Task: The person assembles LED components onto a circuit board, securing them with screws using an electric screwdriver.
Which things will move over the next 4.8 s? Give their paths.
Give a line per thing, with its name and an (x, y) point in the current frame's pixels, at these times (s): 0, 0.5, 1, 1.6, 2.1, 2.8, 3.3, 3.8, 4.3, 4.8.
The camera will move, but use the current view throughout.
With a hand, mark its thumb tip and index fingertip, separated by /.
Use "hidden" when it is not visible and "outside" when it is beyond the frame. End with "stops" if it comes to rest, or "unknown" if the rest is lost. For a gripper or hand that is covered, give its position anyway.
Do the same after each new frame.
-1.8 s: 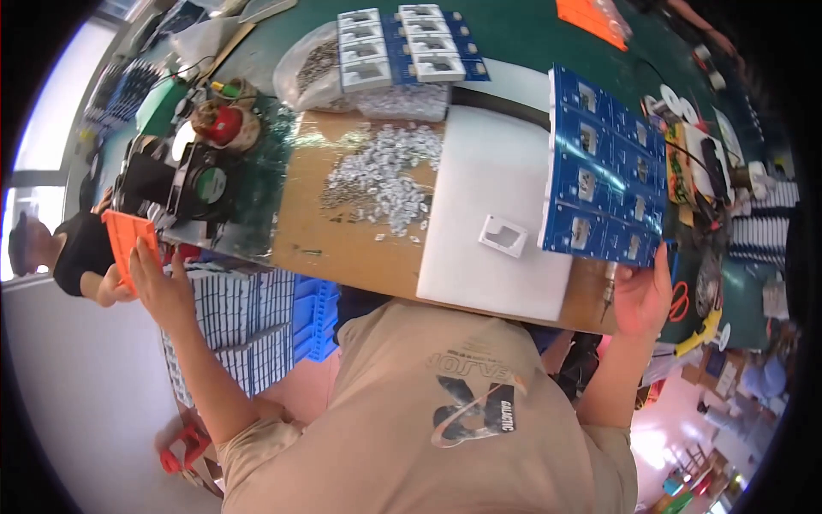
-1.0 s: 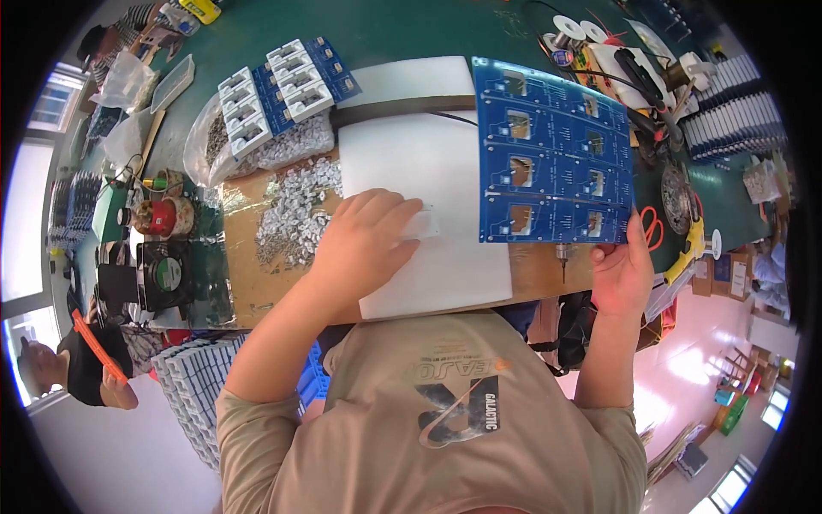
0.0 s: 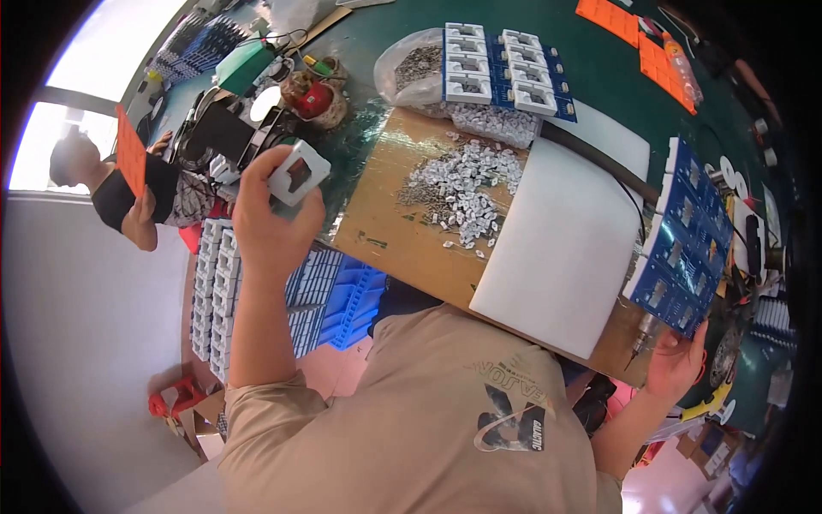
blue circuit board panel: (685, 240) (697, 249) (707, 258) (702, 276) (653, 273) (715, 273) (708, 262) (710, 262) (642, 252) (603, 201)
orange plastic tray: (130, 154) (135, 156) (151, 152) (581, 285) (569, 265) (574, 280) (573, 269) (568, 265) (601, 286) (601, 286)
white plastic housing: (298, 173) (149, 201) (170, 207) (472, 218) hidden hidden hidden hidden (491, 311) (451, 203)
left hand: (299, 188)/(271, 150) (144, 178)/(147, 188) (153, 187)/(164, 182) (524, 236)/(523, 236) (535, 226)/(525, 220) (579, 230)/(580, 221) (549, 297)/(557, 276) (548, 276)/(561, 259) (550, 286)/(562, 263) (500, 141)/(514, 149)
right hand: (704, 330)/(700, 308) (711, 340)/(709, 314) (713, 352)/(713, 333) (709, 370)/(711, 343) (696, 348)/(690, 320) (710, 364)/(711, 345) (710, 353)/(712, 334) (710, 357)/(711, 336) (679, 349)/(676, 319) (667, 322)/(654, 296)

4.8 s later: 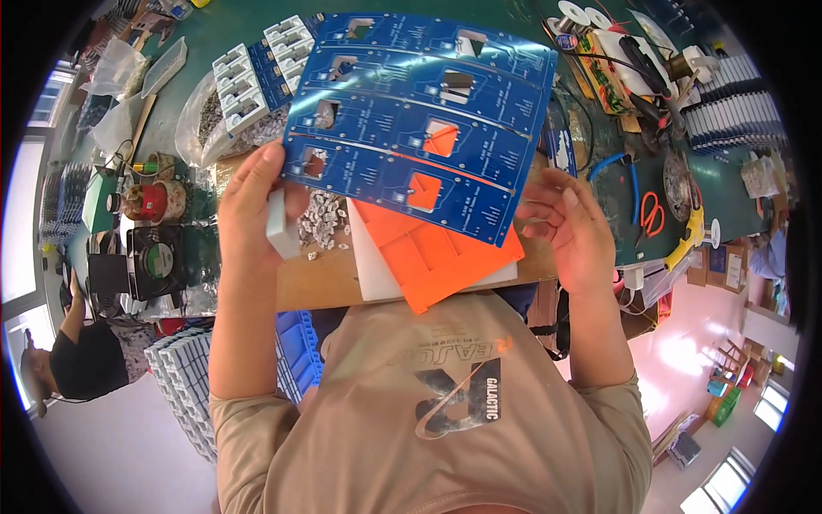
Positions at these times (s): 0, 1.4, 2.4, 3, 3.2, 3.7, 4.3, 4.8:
blue circuit board panel: (414, 121) (451, 203) (583, 172) (538, 169) (544, 163) (583, 154) (567, 159) (585, 164)
white plastic housing: (281, 224) (331, 205) (466, 220) (466, 227) (466, 229) (432, 200) (466, 235) (111, 357)
left hand: (270, 147)/(296, 139) (355, 127)/(374, 136) (452, 212)/(467, 192) (466, 230)/(477, 214) (466, 252)/(472, 215) (393, 162)/(445, 179) (471, 262)/(474, 206) (151, 481)/(77, 411)
right hand: (571, 190)/(544, 172) (543, 209)/(524, 206) (637, 195)/(610, 181) (613, 183)/(588, 173) (608, 182)/(584, 173) (623, 182)/(604, 173) (622, 184)/(596, 173) (627, 184)/(609, 173)

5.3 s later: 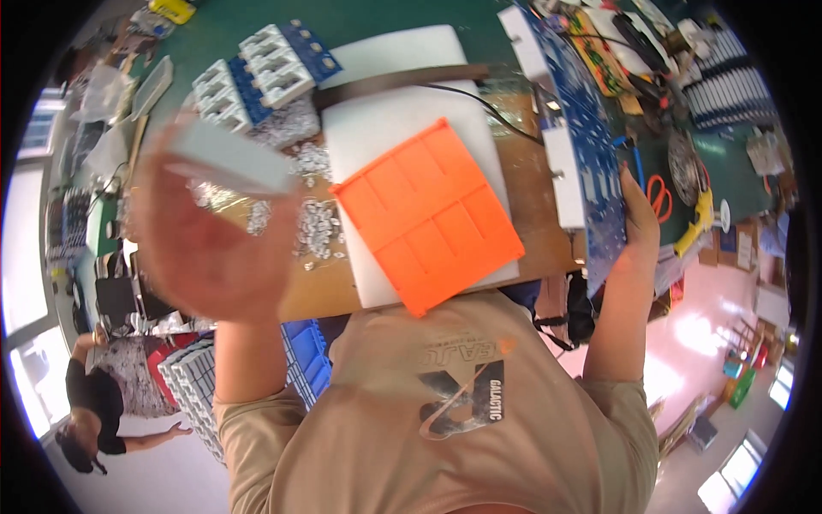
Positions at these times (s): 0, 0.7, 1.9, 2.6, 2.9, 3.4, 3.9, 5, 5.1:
blue circuit board panel: (578, 144) (501, 135) (451, 146) stops
white plastic housing: (231, 159) (285, 153) (352, 226) (366, 201) (370, 185) (320, 144) (281, 92) (258, 112) (268, 118)
left hand: (287, 176)/(163, 132) (318, 188)/(248, 122) (330, 251)/(377, 184) (356, 256)/(371, 151) (362, 233)/(352, 134) (314, 163)/(327, 107) (290, 114)/(275, 52) (286, 109)/(249, 28) (290, 108)/(258, 25)
right hand: (625, 169)/(599, 158) (585, 143)/(568, 135) (490, 184)/(493, 145) (407, 211)/(391, 189) (415, 202)/(402, 174) (421, 190)/(400, 161) (435, 189)/(408, 163) (449, 195)/(412, 161) (454, 195)/(415, 159)

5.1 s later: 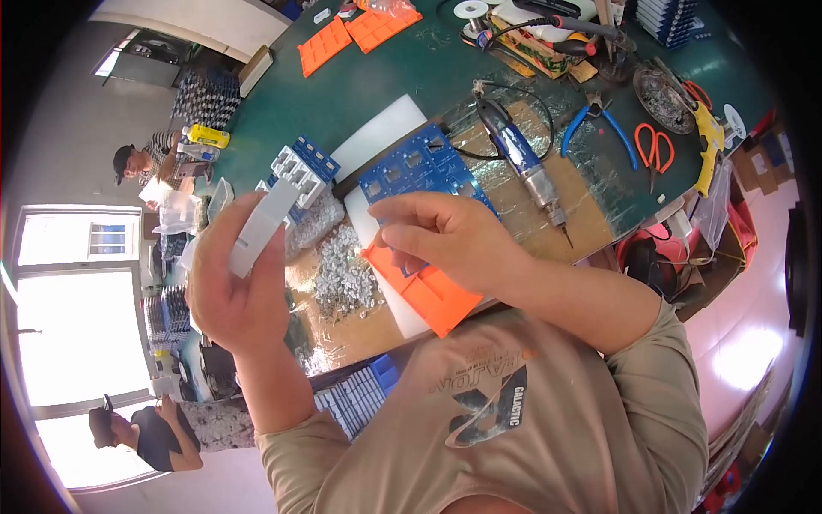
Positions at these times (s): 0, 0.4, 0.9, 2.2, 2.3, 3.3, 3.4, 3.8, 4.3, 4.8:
white plastic housing: (262, 227) (257, 235) (317, 210) (300, 162) (299, 163) (314, 149) stops
blue-handled cutting pliers: (596, 123) (596, 123) (590, 112) (415, 132) (415, 131) (420, 145) (420, 146) (418, 145) (409, 154) (410, 153)
left hand: (272, 219)/(242, 197) (257, 234)/(236, 210) (305, 213)/(298, 181) (324, 169)/(289, 128) (324, 171)/(288, 128) (349, 155)/(320, 117) (350, 154)/(322, 118) (348, 151)/(323, 117) (342, 153)/(327, 108) (342, 150)/(326, 110)
right hand: (392, 231)/(375, 215) (505, 153)/(511, 126) (565, 141)/(603, 106) (415, 146)/(421, 93) (415, 145)/(421, 91) (426, 165)/(403, 112) (424, 166)/(402, 112) (422, 169)/(400, 115) (423, 175)/(397, 124) (418, 182)/(393, 128)

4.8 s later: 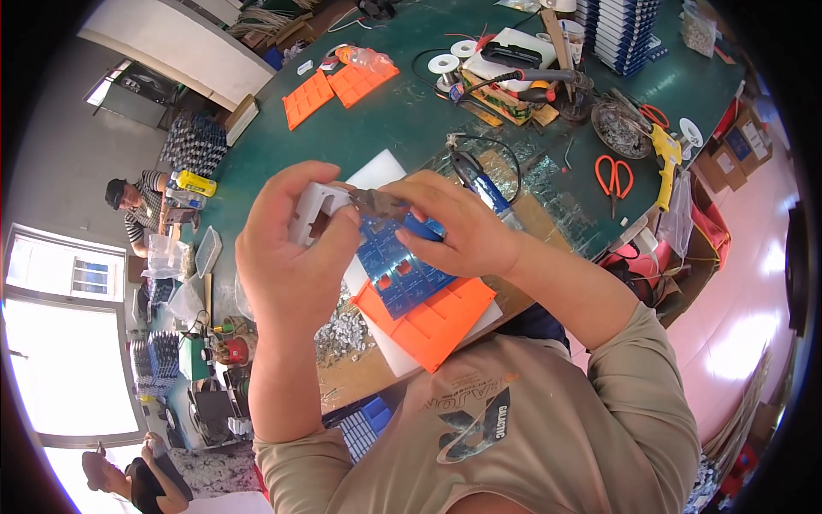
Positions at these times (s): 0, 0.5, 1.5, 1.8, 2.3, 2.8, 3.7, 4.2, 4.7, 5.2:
white plastic housing: (319, 212) (319, 209) (289, 269) (314, 268) (329, 300) (374, 302) (387, 323) (420, 337) (449, 294) (447, 293)
blue-handled cutting pliers: (399, 211) (397, 212) (604, 192) (612, 181) (592, 163) (580, 173) (567, 182) stops
left hand: (344, 210)/(329, 174) (343, 206)/(328, 173) (295, 261)/(281, 246) (318, 267)/(305, 249) (346, 297)/(327, 278) (362, 289)/(371, 273) (374, 334)/(370, 311) (400, 345)/(397, 331) (440, 302)/(427, 285) (454, 303)/(447, 281)
right hand: (405, 236)/(383, 189) (407, 245)/(382, 197) (595, 204)/(584, 180) (606, 200)/(605, 178) (596, 181)/(603, 154) (580, 179)/(587, 151) (470, 245)/(472, 228) (460, 224)/(454, 218) (463, 214)/(451, 216) (478, 216)/(462, 216)

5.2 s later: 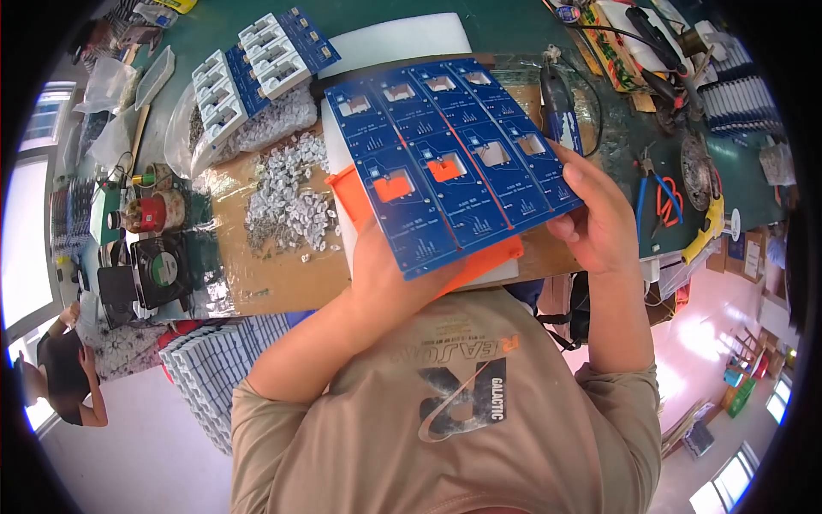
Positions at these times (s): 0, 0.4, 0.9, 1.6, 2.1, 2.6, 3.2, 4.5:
blue circuit board panel: (450, 154) (460, 157) (426, 198) (419, 205) (418, 204) (422, 208) (426, 211) (422, 193)
left hand: (478, 242)/(484, 212) (486, 239)/(498, 211) (352, 241)/(351, 219) (364, 254)/(356, 234) (366, 253)/(356, 236) (369, 256)/(361, 244) (372, 257)/(357, 242) (433, 293)/(442, 231)
right hand: (575, 164)/(534, 143) (583, 169)/(541, 145) (531, 212)/(514, 182) (518, 229)/(505, 186) (515, 229)/(501, 187) (519, 236)/(507, 195) (514, 219)/(512, 194) (502, 237)/(503, 198)

